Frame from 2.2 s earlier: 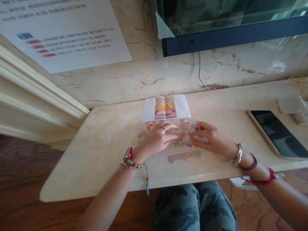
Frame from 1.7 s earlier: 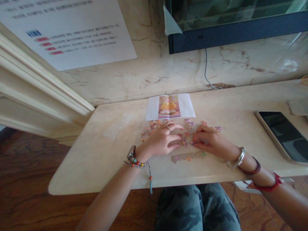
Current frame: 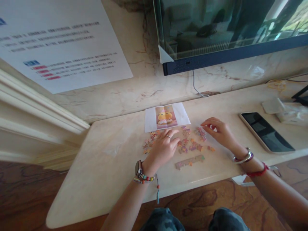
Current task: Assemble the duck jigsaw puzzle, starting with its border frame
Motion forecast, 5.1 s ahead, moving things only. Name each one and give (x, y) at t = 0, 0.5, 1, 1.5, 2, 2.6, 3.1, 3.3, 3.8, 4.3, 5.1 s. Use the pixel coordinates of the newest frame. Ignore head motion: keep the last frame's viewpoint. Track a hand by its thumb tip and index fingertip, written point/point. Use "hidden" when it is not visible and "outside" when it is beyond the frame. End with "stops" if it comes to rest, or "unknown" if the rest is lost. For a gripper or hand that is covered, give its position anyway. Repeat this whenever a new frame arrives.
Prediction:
gray-green puzzle piece: hidden hidden hidden hidden hidden (201, 130) (208, 146) (209, 160) (206, 166) (207, 169) (205, 162)
left hand: (177, 143)/(180, 142) (175, 140)/(179, 140) (175, 141)/(179, 140) (174, 140)/(179, 140) (174, 140)/(179, 140) (175, 141)/(180, 140) (193, 160)/(202, 158) (192, 161)/(203, 160) (191, 161)/(202, 160) (192, 160)/(204, 162) (184, 161)/(190, 160)
right hand: (204, 129)/(201, 128) (200, 129)/(197, 128) (205, 130)/(201, 128) (208, 131)/(206, 129) (200, 131)/(198, 129) (200, 134)/(196, 134) (210, 149)/(207, 148) (214, 160)/(212, 163) (210, 168)/(208, 167) (214, 167)/(209, 168) (212, 163)/(208, 163)

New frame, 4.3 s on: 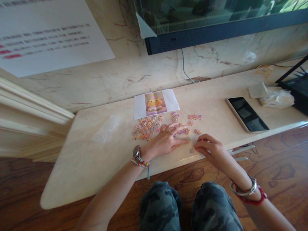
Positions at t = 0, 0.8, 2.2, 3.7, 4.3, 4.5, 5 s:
gray-green puzzle piece: (193, 150) (191, 144) (190, 142) stops
orange and pink puzzle piece: (197, 132) (197, 132) (197, 132) (198, 133) (192, 144) (198, 134) (187, 131)
left hand: (178, 143)/(190, 144) (171, 144)/(177, 143) (171, 143)/(175, 141) (169, 135)/(173, 134) stops
right hand: (198, 147)/(194, 149) (196, 144)/(193, 144) (201, 142)/(193, 141) (201, 136)/(199, 133) (196, 149)/(193, 144) (200, 138)/(197, 134) (188, 133)/(186, 129)

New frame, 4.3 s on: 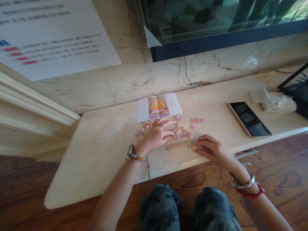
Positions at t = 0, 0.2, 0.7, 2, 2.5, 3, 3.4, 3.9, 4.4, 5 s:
orange and pink puzzle piece: (194, 148) (200, 138) (189, 135) (191, 136) stops
left hand: (172, 138)/(175, 137) (172, 138)/(174, 137) (172, 138)/(172, 137) (168, 133)/(171, 133) (169, 134)/(173, 133) (168, 135)/(172, 134) (166, 134)/(170, 132) (166, 134)/(172, 133) (171, 138)/(176, 132) (167, 133)/(171, 130)
right hand: (198, 152)/(195, 148) (202, 142)/(199, 138) (190, 136)/(188, 133) (202, 122)/(200, 119) (197, 124)/(197, 122) (198, 124)/(198, 122) (196, 123)/(193, 121) (179, 127)/(174, 125) (185, 125)/(184, 125) (193, 120)/(191, 120)

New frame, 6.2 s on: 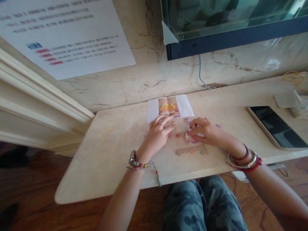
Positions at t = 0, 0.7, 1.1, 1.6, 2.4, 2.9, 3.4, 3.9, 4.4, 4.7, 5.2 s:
left hand: (169, 131)/(176, 131) (178, 136)/(181, 136) (177, 135)/(179, 135) (178, 137)/(182, 137) (175, 133)/(184, 133) (174, 133)/(181, 132) stops
right hand: (192, 137)/(188, 137) (195, 134)/(188, 133) (191, 132)/(188, 135) (203, 124)/(201, 127) (212, 145)/(206, 142) (214, 141)/(210, 136) (214, 140)/(212, 137) (215, 142)/(212, 138) (234, 135)/(227, 132) (230, 132)/(225, 129) (214, 125)/(210, 121)

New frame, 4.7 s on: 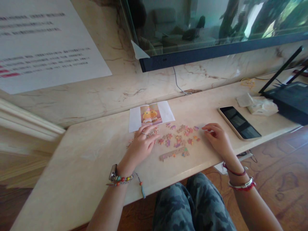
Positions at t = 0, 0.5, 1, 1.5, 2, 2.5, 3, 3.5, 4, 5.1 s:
pastel edge puzzle piece: hidden hidden (186, 126) (186, 127) (189, 157) stops
yellow-green patterned puzzle piece: hidden hidden hidden hidden hidden hidden hidden hidden (184, 140) (180, 156)
left hand: (154, 138)/(161, 137) (155, 138)/(162, 138) (155, 138)/(162, 137) (155, 139)/(162, 138) (163, 151)/(167, 147) (164, 156)/(168, 150) (163, 151)/(167, 144) (159, 145)/(163, 141) (158, 144)/(162, 141) (158, 149)/(161, 142)
right hand: (206, 132)/(202, 130) (193, 127)/(189, 124) (185, 127)/(184, 128) (189, 130)/(186, 128) (194, 160)/(188, 159) (192, 160)/(186, 159) (199, 147)/(192, 145) (186, 132)/(181, 131) (186, 143)/(184, 143) (186, 159)/(186, 155)

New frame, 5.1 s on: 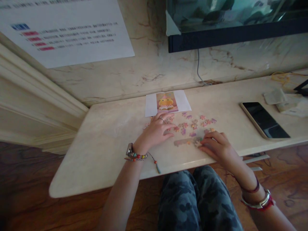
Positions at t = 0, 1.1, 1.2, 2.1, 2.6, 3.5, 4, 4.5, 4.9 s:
yellow-green patterned puzzle piece: (197, 144) (202, 144) (209, 132) stops
purple puzzle piece: (193, 134) (193, 134) (193, 134) (183, 133) (179, 146) (181, 147) (179, 147) (179, 146) (180, 144)
left hand: (174, 135)/(178, 129) (173, 130)/(176, 125) (173, 130)/(175, 126) (175, 131)/(174, 130) (175, 159)/(177, 152) (175, 157)/(179, 145) stops
right hand: (202, 148)/(201, 145) (203, 145)/(202, 141) (212, 137)/(211, 133) (183, 137)/(184, 136) (185, 147)/(182, 149) (184, 150)/(184, 154) (181, 148)/(182, 150) (183, 148)/(180, 147) (195, 142)/(190, 142)

